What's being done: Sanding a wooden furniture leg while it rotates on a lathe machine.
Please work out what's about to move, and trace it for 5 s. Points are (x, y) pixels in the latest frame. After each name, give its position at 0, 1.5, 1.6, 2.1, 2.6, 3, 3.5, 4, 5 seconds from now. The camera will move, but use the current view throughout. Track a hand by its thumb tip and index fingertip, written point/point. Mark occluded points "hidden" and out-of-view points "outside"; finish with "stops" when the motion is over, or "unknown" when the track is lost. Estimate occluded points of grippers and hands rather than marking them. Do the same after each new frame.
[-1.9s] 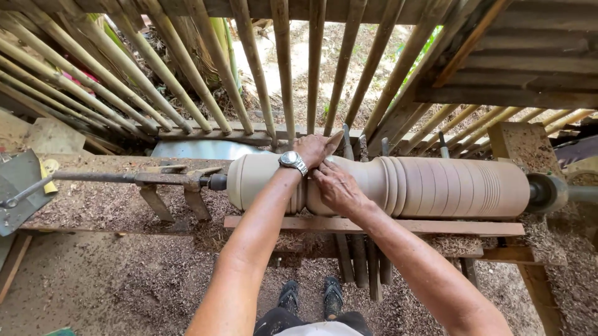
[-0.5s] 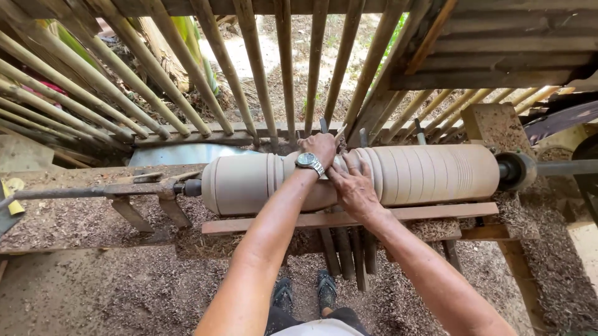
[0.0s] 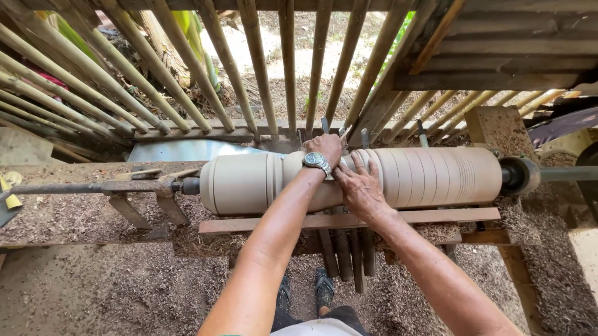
round beige sanding disc: (343, 136) (344, 133) (344, 133) (331, 104) (338, 122) (343, 129) (349, 128) (342, 117) (348, 125)
folded piece of sandpaper: hidden hidden hidden (339, 138) (330, 168) (339, 168) (350, 168) (342, 163) (354, 153)
left hand: (336, 141)/(333, 147) (347, 132)/(339, 141) (347, 131)/(339, 141) (340, 110)/(333, 127) (342, 127)/(331, 137) (345, 135)/(339, 144) (351, 134)/(344, 144) (347, 120)/(341, 137) (342, 133)/(342, 141)
right hand: (346, 180)/(331, 163) (351, 174)/(344, 170) (351, 175)/(345, 169) (357, 153)/(348, 150) (339, 179)/(332, 164) (353, 186)/(340, 163) (355, 180)/(345, 161) (360, 168)/(348, 155) (359, 170)/(348, 161)

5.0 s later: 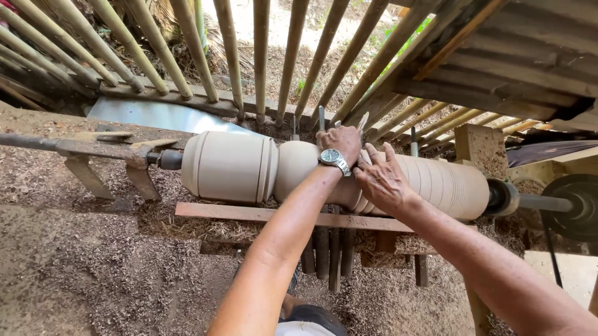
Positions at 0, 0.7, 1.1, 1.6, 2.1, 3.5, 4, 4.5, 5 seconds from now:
round beige sanding disc: (362, 125) (342, 88) (352, 128) (353, 125) (336, 120) (290, 90) (291, 74) (291, 89) (274, 121)
folded piece of sandpaper: (364, 157) (348, 135) (354, 157) (354, 158) hidden (297, 129) (290, 116) (286, 123) (270, 150)
left hand: (355, 132)/(352, 141) (350, 91)/(340, 109) (351, 133)/(342, 145) (356, 132)/(347, 143) (338, 128)/(334, 116) (301, 103)/(297, 119) (300, 87)/(300, 90) (290, 80)/(299, 90) (279, 118)/(277, 113)
right hand: (368, 177)/(358, 166) (359, 152)/(352, 134) (353, 178)/(340, 167) (354, 173)/(346, 161) (329, 173)/(310, 158) (313, 158)/(292, 151) (297, 141)/(277, 128) (286, 149)/(271, 139) (280, 159)/(261, 155)

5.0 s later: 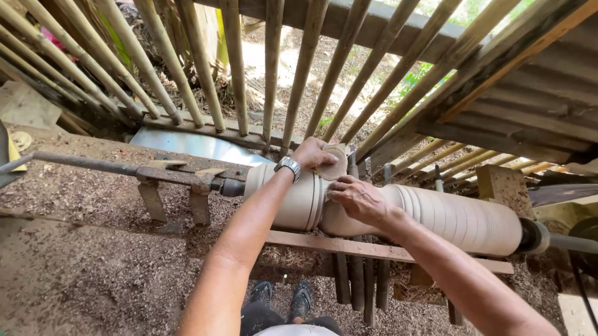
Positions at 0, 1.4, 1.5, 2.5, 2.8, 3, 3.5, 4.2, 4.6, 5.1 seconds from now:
round beige sanding disc: (332, 162) (354, 166) (359, 155) (354, 168) (366, 164) (365, 164) (337, 154) (159, 216) (174, 218) (174, 218)
folded piece of sandpaper: (331, 189) (347, 190) (354, 181) (341, 185) (356, 188) (367, 184) (349, 174) (346, 194) (349, 210) (331, 236)
left hand: (337, 160)/(334, 156) (360, 164)/(352, 159) (364, 153)/(362, 149) (360, 168)/(353, 159) (371, 166)/(369, 157) (370, 164)/(368, 155) (341, 150)/(343, 145) (161, 215)/(157, 211) (169, 213)/(157, 216) (325, 238)/(324, 229)
right hand: (343, 199)/(327, 194) (357, 205)/(345, 195) (361, 194)/(351, 186) (351, 205)/(338, 192) (363, 202)/(358, 190) (372, 185)/(376, 177) (361, 175)/(368, 157) (353, 204)/(353, 189) (356, 215)/(354, 201) (336, 236)/(328, 226)

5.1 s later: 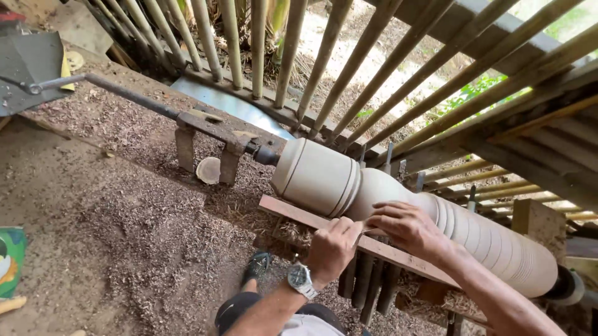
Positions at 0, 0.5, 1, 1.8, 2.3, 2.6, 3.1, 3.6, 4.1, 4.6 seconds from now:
folded piece of sandpaper: (365, 230) (358, 205) (363, 207) (369, 208) (366, 199) (366, 202) (372, 204) (382, 211) (382, 213) (385, 224)
left hand: (358, 230)/(360, 220) (351, 218)/(353, 202) (357, 220)/(355, 204) (363, 218)/(360, 200) (360, 211)/(355, 193) (361, 215)/(357, 195) (363, 219)/(362, 196) (368, 223)/(370, 200) (368, 225)/(370, 201) (375, 229)/(374, 209)
right hand: (371, 231)/(365, 219) (375, 206)/(358, 199) (377, 206)/(362, 199) (384, 207)/(366, 199) (381, 198)/(363, 190) (380, 196)/(361, 193) (389, 202)/(368, 194) (396, 205)/(377, 199) (396, 206)/(377, 200) (399, 220)/(383, 212)

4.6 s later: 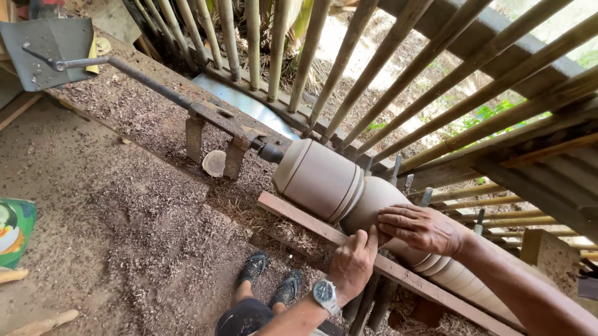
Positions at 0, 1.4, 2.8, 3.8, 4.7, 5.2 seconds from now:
folded piece of sandpaper: (381, 236) (373, 217) (468, 292) (475, 296) (482, 298) (491, 308)
left hand: (371, 241)/(372, 220) (367, 242)/(367, 207) (453, 298)/(457, 276) (453, 297)/(461, 279) (456, 301)/(467, 282) (470, 308)/(477, 290)
right hand: (395, 233)/(380, 223) (385, 217)/(374, 208) (481, 290)/(463, 279) (490, 295)/(470, 283) (500, 297)/(478, 284) (505, 303)/(486, 292)

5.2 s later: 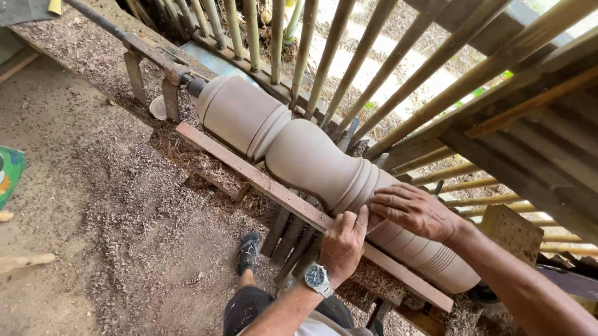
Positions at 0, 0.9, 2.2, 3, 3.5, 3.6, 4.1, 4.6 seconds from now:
folded piece of sandpaper: (374, 220) (378, 217) (353, 200) (345, 199) (345, 197) (343, 196) (350, 208) (346, 199)
left hand: (359, 224)/(363, 203) (358, 221)/(368, 200) (354, 206)/(346, 205) (348, 205)/(339, 207) stops
right hand: (386, 215)/(368, 203) (390, 211)/(371, 199) (365, 198)/(366, 187) (359, 196)/(357, 186) (362, 195)/(358, 188) (360, 192)/(356, 186) (363, 197)/(364, 192) (360, 197)/(362, 189)

